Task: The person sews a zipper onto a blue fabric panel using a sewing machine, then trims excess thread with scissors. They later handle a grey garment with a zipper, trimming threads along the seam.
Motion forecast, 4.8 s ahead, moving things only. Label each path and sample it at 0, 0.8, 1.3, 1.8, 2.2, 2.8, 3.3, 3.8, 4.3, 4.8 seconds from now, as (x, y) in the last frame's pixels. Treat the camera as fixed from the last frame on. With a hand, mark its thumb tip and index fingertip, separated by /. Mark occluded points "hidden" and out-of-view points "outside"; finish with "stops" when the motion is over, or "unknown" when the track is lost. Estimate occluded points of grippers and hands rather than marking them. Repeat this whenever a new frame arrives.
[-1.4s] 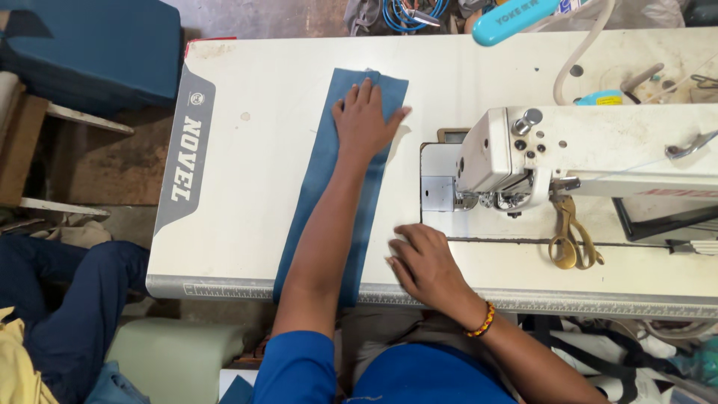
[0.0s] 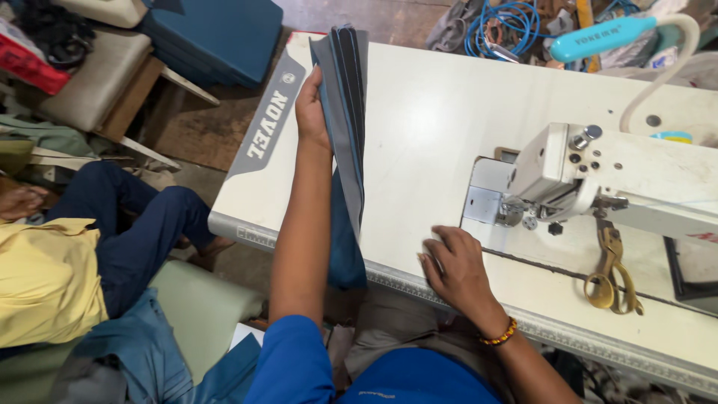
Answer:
blue fabric panel with zipper: (348, 157) (383, 190) (383, 189) (385, 188) (376, 167) (343, 170) (349, 153) (342, 177) (351, 196) (270, 235)
left hand: (316, 61)/(339, 51) (408, 190)/(391, 154) (412, 192)/(393, 155) (414, 191)/(394, 155) (408, 152)/(387, 119) (374, 163)/(349, 130) (403, 80)/(377, 50) (340, 123)/(327, 108) (313, 283)/(315, 271) (192, 333)/(195, 338)
right hand: (423, 256)/(427, 242) (445, 331)/(432, 323) unknown

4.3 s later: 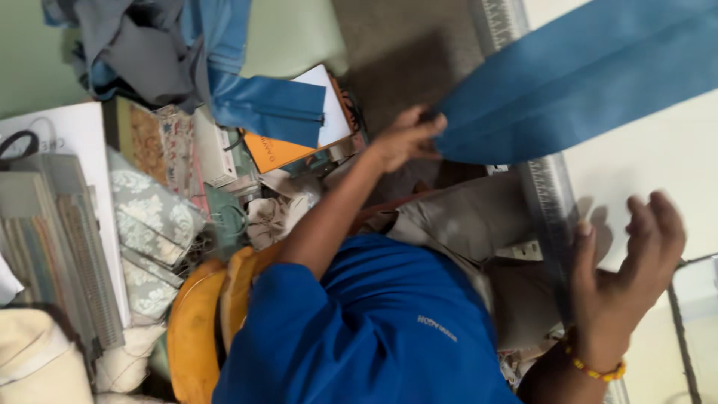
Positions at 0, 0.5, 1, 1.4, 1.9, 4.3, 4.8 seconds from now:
blue fabric panel with zipper: (595, 79) (463, 15) (302, 76) (286, 96) (290, 105) stops
grey garment with zipper: (140, 50) (140, 50) (140, 50) (140, 50) (140, 50) (474, 79) (455, 51)
left hand: (441, 119)/(441, 103) (291, 32)/(286, 39) (295, 116)/(263, 103) (301, 119)/(275, 109) (172, 27)/(148, 23) unknown
right hand: (592, 227)/(630, 209) (569, 116)/(640, 65) (565, 122)/(610, 83) (556, 124)/(593, 88) (552, 120)/(589, 85) (613, 265)/(662, 266) unknown

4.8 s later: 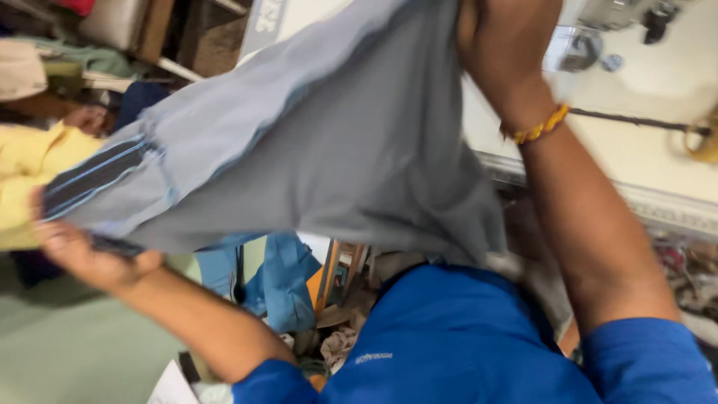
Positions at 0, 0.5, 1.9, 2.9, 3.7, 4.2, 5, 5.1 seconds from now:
grey garment with zipper: (325, 146) (413, 125) (429, 132) (435, 133) (432, 119) (432, 133) (439, 135) (440, 136)
left hand: (171, 256)/(51, 216) (340, 175)/(321, 151) (375, 197)/(363, 193) (388, 180)/(392, 173) (353, 189)/(334, 184) (347, 183)/(347, 183) (363, 179)/(358, 177) (366, 179)/(360, 177)

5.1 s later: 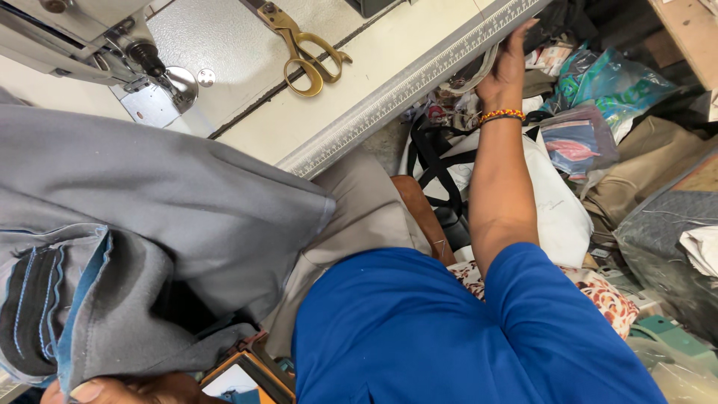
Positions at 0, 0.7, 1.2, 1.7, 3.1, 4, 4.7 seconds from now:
grey garment with zipper: (151, 236) (157, 229) (145, 243) (120, 246) (137, 233) (106, 257) (112, 255)
brass-handled scissors: (292, 39) (292, 39) (292, 39) (292, 39) (292, 39) (355, 87) (276, 273)
left hand: (103, 356)/(109, 351) (123, 335)/(122, 337) (194, 312)/(200, 302) (183, 314)/(185, 306) (163, 318)/(169, 308) (133, 317)/(139, 308) (156, 329)/(162, 322)
right hand: (540, 10)/outside (562, 33)/(550, 35) (225, 312)/(207, 307) (183, 306)/(158, 307) (245, 175)/(241, 176) (305, 48)/(327, 67) (240, 294)/(249, 299)

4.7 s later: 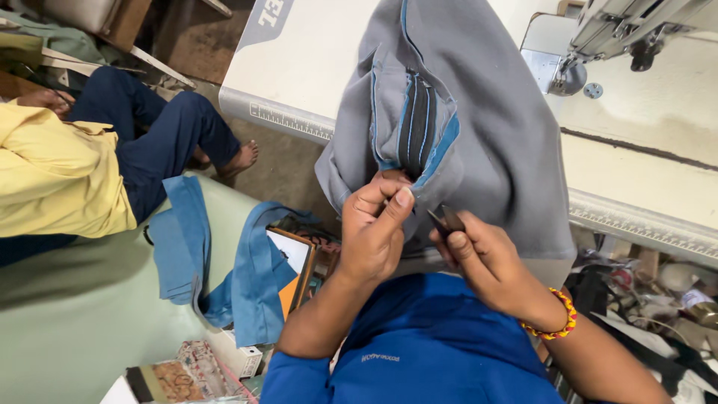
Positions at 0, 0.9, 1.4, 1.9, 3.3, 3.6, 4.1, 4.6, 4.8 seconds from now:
brass-handled scissors: (482, 252) (492, 243) (501, 242) (502, 236) (667, 123) (655, 115) stops
left hand: (405, 196)/(409, 197) (413, 206)/(415, 201) (416, 206)/(418, 205) (416, 208)/(418, 209) (387, 190)/(391, 190) (388, 185)/(393, 184) (408, 191)/(410, 188) (433, 198)/(443, 199) (438, 196)/(442, 198)
right hand: (453, 236)/(441, 242) (442, 228)/(453, 241) (445, 227)/(460, 235) (442, 227)/(465, 233) (692, 38)/(692, 45) (670, 37)/(680, 39) (693, 67)/outside (450, 207)/(471, 191) (473, 205)/(483, 201)

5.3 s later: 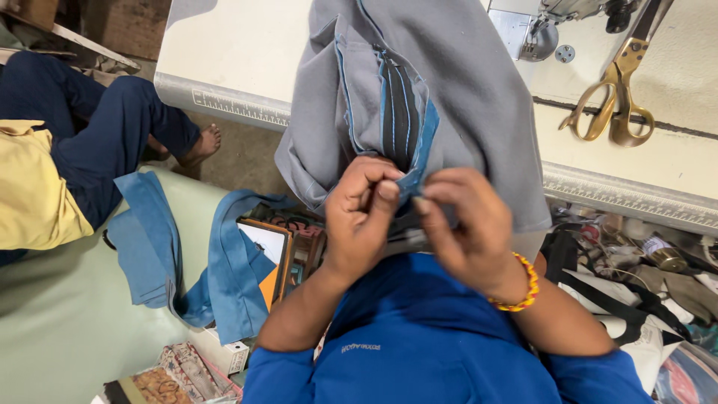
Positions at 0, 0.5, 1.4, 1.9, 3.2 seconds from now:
grey garment with zipper: (415, 118) (420, 121) (415, 121) (418, 115) (421, 80)
left hand: (390, 185)/(396, 178) (370, 183)/(374, 178) (370, 178)/(375, 179) (367, 176)/(372, 175) (379, 134)/(383, 115)
right hand: (425, 196)/(432, 189) (408, 190)/(408, 177) (420, 183)/(411, 167) (417, 181)/(410, 165) (398, 129)/(402, 115)

